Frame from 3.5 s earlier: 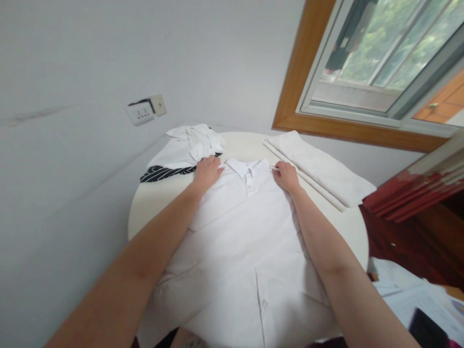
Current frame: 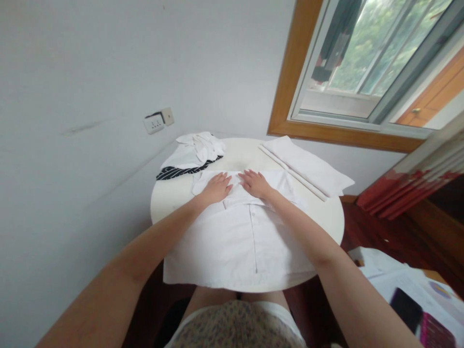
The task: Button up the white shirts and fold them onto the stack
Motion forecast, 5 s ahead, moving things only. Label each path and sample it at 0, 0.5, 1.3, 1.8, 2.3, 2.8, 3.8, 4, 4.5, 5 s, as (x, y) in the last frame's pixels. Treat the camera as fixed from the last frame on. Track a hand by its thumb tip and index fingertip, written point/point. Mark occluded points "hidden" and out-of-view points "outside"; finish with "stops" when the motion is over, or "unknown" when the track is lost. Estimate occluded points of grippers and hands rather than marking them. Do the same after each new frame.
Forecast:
white collared shirt: (243, 224) (243, 225) (241, 226) (241, 224) (240, 223) (241, 222) (240, 224) (240, 224) (242, 224) (244, 212)
left hand: (231, 185)/(231, 177) (208, 166)/(204, 166) (203, 173)/(203, 169) (226, 182)/(226, 175) unknown
right hand: (242, 183)/(239, 174) (241, 185)/(242, 177) (241, 185)/(241, 178) (242, 183)/(243, 176) (266, 177)/(271, 172) (276, 177)/(282, 172) (242, 190)/(246, 180) (246, 188)/(256, 179) (269, 182)/(276, 176) unknown

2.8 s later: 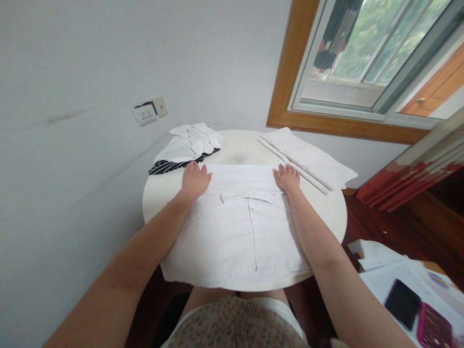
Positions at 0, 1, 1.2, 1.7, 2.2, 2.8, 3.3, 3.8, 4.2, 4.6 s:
white collared shirt: (239, 218) (239, 221) (239, 221) (240, 220) (243, 208) (244, 201) (246, 204) stops
left hand: (211, 174)/(205, 166) (240, 194)/(237, 179) (229, 184)/(226, 174) (220, 178)/(215, 169) (225, 170)/(221, 162) (223, 166)/(220, 159) (204, 228)/(212, 210) (174, 249)/(191, 238) (168, 249)/(186, 243) (172, 240)/(182, 234)
right hand: (276, 171)/(282, 165) (239, 185)/(244, 175) (244, 183)/(255, 173) (268, 176)/(276, 170) unknown

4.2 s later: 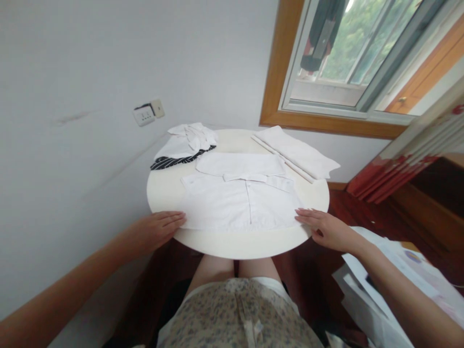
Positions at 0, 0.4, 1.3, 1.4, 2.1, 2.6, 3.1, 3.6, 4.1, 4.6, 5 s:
white collared shirt: (241, 192) (240, 192) (240, 169) stops
left hand: (172, 230)/(187, 226) (175, 221)/(183, 219) (202, 144)/(200, 144) (202, 149)/(200, 148) (201, 153)/(199, 154) (195, 148)/(191, 147) (197, 154)/(196, 151) (201, 150)/(196, 143) (237, 172)/(238, 166) (233, 168)/(230, 161) (218, 165)/(215, 158)
right hand: (314, 231)/(294, 220) (304, 220)/(293, 214) (280, 156)/(281, 156) (280, 159)/(280, 160) (282, 161)/(283, 161) (284, 152)/(283, 157) (285, 157)/(285, 156) (280, 155)/(282, 151) (237, 169)/(237, 163) (251, 165)/(254, 160) (262, 164)/(266, 160)

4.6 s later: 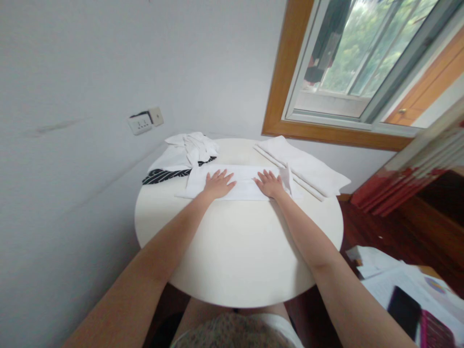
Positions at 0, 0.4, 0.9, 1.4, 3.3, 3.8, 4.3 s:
white collared shirt: (242, 183) (242, 183) (242, 183) (242, 182) (251, 192) (305, 170) (304, 161)
left hand: (235, 182)/(233, 174) (220, 179)/(216, 171) (216, 178)/(210, 170) (208, 179)/(210, 178) (207, 181)/(200, 177) (250, 143)/(254, 142) (277, 151)/(273, 142)
right hand: (255, 180)/(259, 173) (267, 178)/(271, 173) (271, 177)/(278, 173) (277, 178)/(276, 179) (294, 184)/(291, 182) (349, 161)/(345, 161) unknown

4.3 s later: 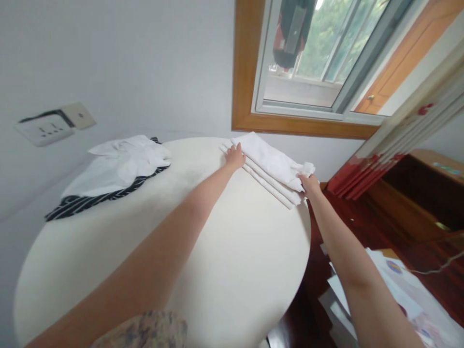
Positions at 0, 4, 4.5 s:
white collared shirt: (274, 162) (272, 174) (272, 174)
white long-sleeved shirt: (122, 164) (128, 141) (145, 163)
left hand: (243, 154)/(239, 143) (80, 100)/(96, 108) unknown

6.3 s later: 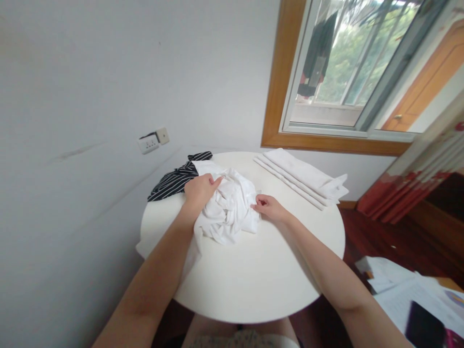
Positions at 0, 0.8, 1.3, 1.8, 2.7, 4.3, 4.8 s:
white long-sleeved shirt: (225, 206) (225, 210) (235, 203) (245, 198) (248, 214) (333, 0) (276, 271)
left hand: (222, 179)/(212, 187) (231, 188)/(234, 186) (221, 178)/(221, 181) (196, 166)/(197, 167) (236, 181)/(229, 167) unknown
right hand: (250, 208)/(263, 209) (244, 198)/(244, 191) (275, 183)/(281, 188) (310, 173)/(311, 184) (256, 181)/(260, 181) unknown

